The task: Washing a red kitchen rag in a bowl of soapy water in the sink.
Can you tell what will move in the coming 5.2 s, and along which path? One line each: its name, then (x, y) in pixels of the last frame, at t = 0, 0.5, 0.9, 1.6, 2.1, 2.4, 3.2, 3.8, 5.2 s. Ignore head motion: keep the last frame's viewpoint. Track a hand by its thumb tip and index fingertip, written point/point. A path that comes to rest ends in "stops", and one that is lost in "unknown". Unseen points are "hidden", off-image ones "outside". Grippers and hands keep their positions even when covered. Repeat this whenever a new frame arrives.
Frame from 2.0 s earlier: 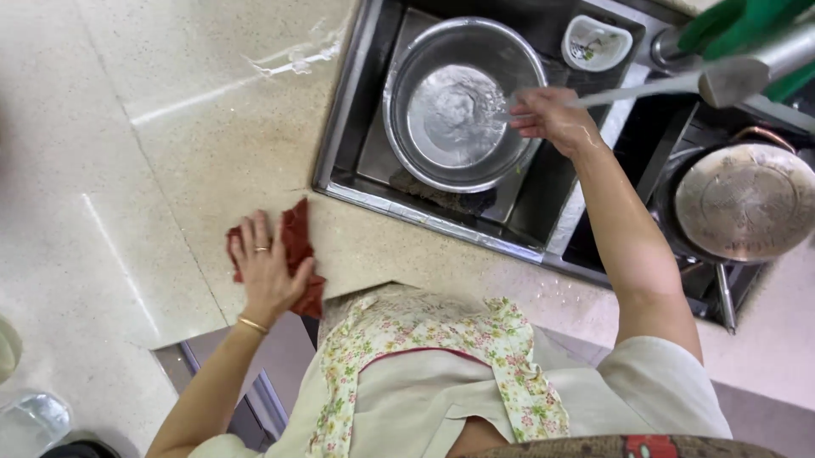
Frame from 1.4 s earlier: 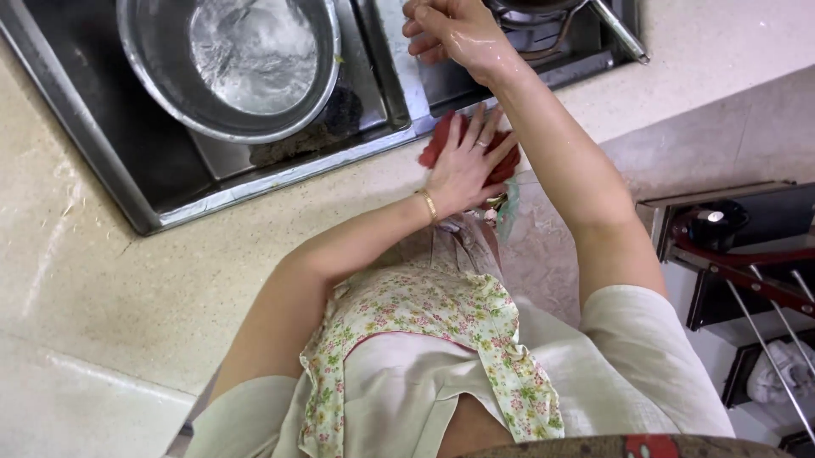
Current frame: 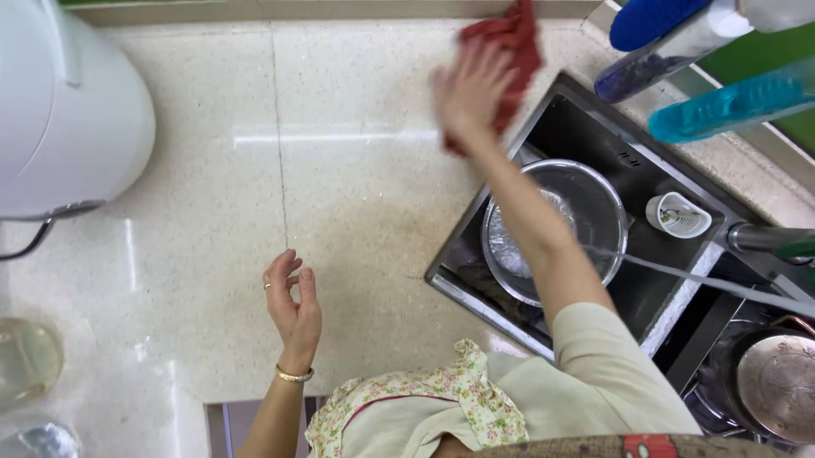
red kitchen rag: (499, 70) (463, 58) (464, 194) (586, 98) (667, 170) (634, 196) (622, 228) (520, 260) (595, 293)
stainless steel bowl: (555, 232) (555, 232) (555, 232) (555, 232) (555, 232) (555, 232) (555, 232) (529, 240) (620, 236)
left hand: (306, 271)/(292, 252) (313, 240)/(307, 223) (335, 265)/(329, 250) (377, 264)/(373, 248) (451, 249)/(457, 234) (602, 306)/(617, 289) outside (469, 232)/(452, 212) (573, 275)/(581, 283)
right hand: (434, 67)/(474, 37) (443, 58)/(449, 30) (417, 203)/(478, 181) (554, 117)/(567, 97) (633, 185)/(647, 162) (641, 216)/(636, 206) (673, 246)/(666, 222) (481, 269)/(479, 249) (628, 301)/(622, 271)

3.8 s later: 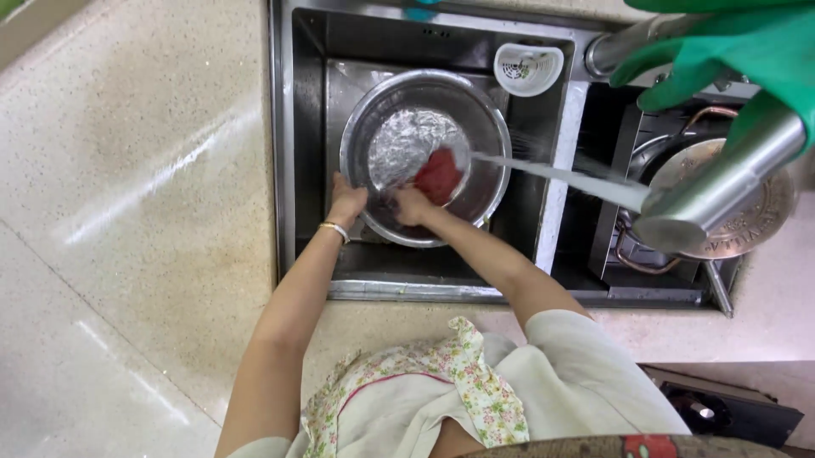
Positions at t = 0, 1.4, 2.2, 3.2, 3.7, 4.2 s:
red kitchen rag: (437, 177) (471, 192) (491, 216) stops
stainless steel bowl: (425, 158) (410, 158) (468, 197) stops
left hand: (361, 185)/(337, 172) (404, 231)/(411, 239) (448, 202)/(433, 160) outside outside outside
right hand: (397, 211)/(386, 192) (496, 211)/(488, 173) (644, 301)/(704, 297) outside outside outside

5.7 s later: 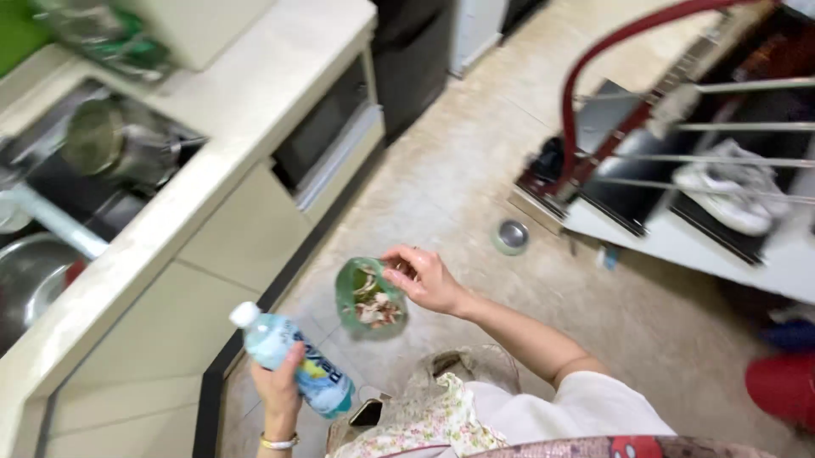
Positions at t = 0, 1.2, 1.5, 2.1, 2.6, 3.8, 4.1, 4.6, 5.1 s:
blue dish soap bottle: (298, 364) outside outside outside outside outside outside outside (135, 278)
white bottle cap: (244, 314) outside outside outside outside outside outside outside (35, 247)
left hand: (297, 346)/(283, 332) outside outside outside outside outside outside outside (116, 296)/(118, 257)
right hand: (387, 274)/(384, 259) outside outside outside outside outside/(1, 237) outside outside (123, 258)/(126, 256)

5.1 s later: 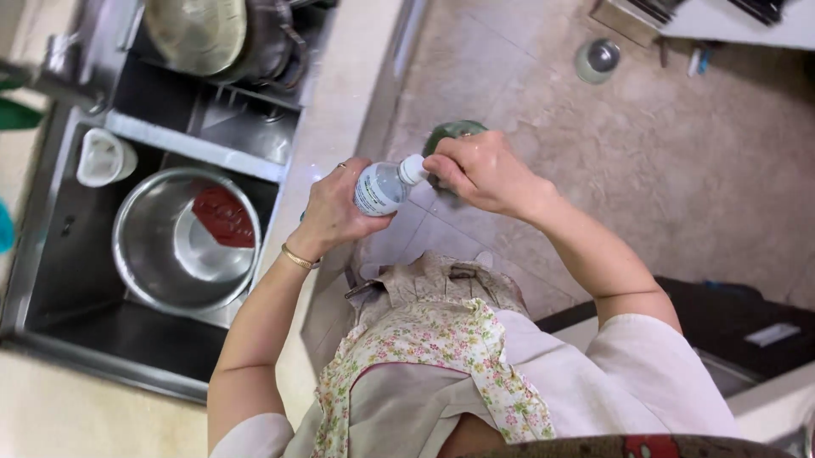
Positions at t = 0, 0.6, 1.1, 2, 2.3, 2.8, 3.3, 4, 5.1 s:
red kitchen rag: (224, 216) (224, 216) (224, 216) (224, 216) (224, 216) (224, 216) (224, 216) (224, 216) (224, 181)
stainless steel bowl: (187, 240) (187, 240) (187, 240) (187, 240) (187, 240) (187, 240) (187, 240) (187, 240) (179, 212)
blue dish soap bottle: (371, 193) (663, 170) (767, 139) (657, 292) (654, 287) (654, 287) hidden hidden hidden
white bottle cap: (414, 168) outside outside hidden hidden outside hidden hidden hidden
left hand: (388, 215)/(373, 169) (699, 195)/(729, 159) (802, 156)/outside (738, 200)/(741, 183) (738, 195)/(737, 179) (733, 140)/(730, 115) (746, 42)/(720, 26) (292, 215)/(269, 211) (190, 278)/(158, 291)
right hand: (429, 165)/(437, 160) (784, 186)/(777, 189) (803, 186)/(774, 200) (664, 297)/(670, 305) (679, 289)/(690, 298) (783, 110)/outside (686, 58)/(714, 3) (321, 187)/(267, 161) (220, 230)/(206, 195)

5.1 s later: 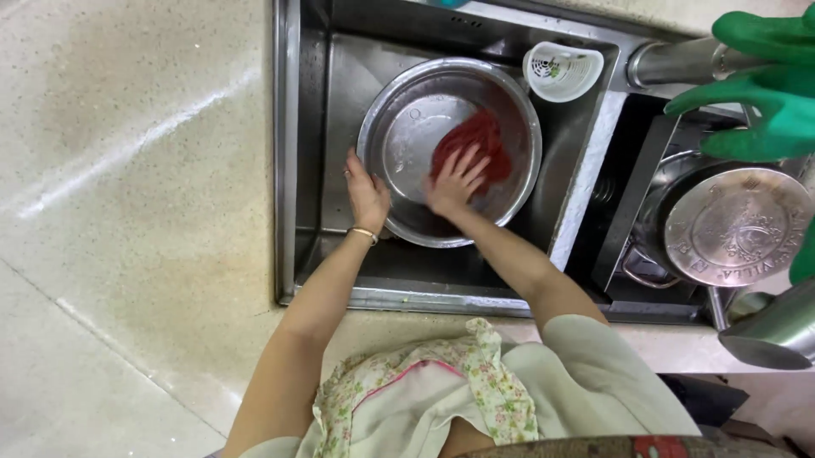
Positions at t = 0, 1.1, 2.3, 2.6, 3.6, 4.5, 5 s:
red kitchen rag: (472, 151) (423, 146) (430, 144) (406, 152) (409, 169) (383, 162) (398, 142)
left hand: (372, 178)/(349, 145) (412, 150)/(384, 143) (396, 151)/(396, 170) (402, 156)/(416, 161) (372, 140)/(385, 146) (382, 158)/(404, 170) (393, 139)/(409, 139)
right hand: (424, 175)/(460, 149) (471, 144)/(476, 136) (488, 133)/(493, 124) (400, 182)/(409, 180) (393, 171)/(388, 171) (397, 162)/(401, 157) (426, 146)/(424, 149)

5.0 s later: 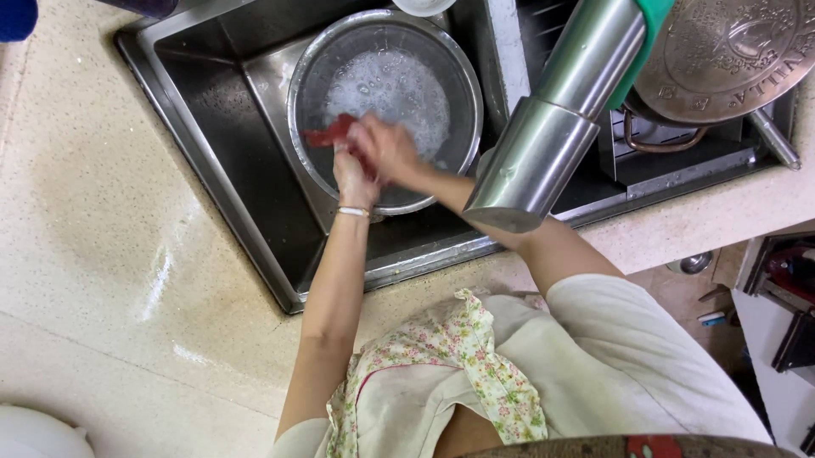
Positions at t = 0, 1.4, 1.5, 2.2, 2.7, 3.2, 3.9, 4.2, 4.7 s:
red kitchen rag: (341, 136) (379, 130) (361, 129) (383, 147) (343, 146) (361, 137) (378, 170) (356, 157) (380, 155)
left hand: (336, 135)/(355, 127) (331, 138)/(330, 139) (349, 139)/(364, 138) (365, 148)/(378, 143) (358, 143)/(373, 138) (362, 140)/(379, 132) (356, 147)/(385, 153) (359, 137)/(382, 141) (351, 140)/(373, 135)
right hand: (355, 130)/(359, 133) (421, 82)/(427, 69) (376, 148)/(385, 126) (384, 104)/(398, 110) (339, 198)/(356, 190) (353, 143)/(364, 152) (349, 199)/(363, 195) (342, 164)/(358, 162) (383, 129)/(394, 123)

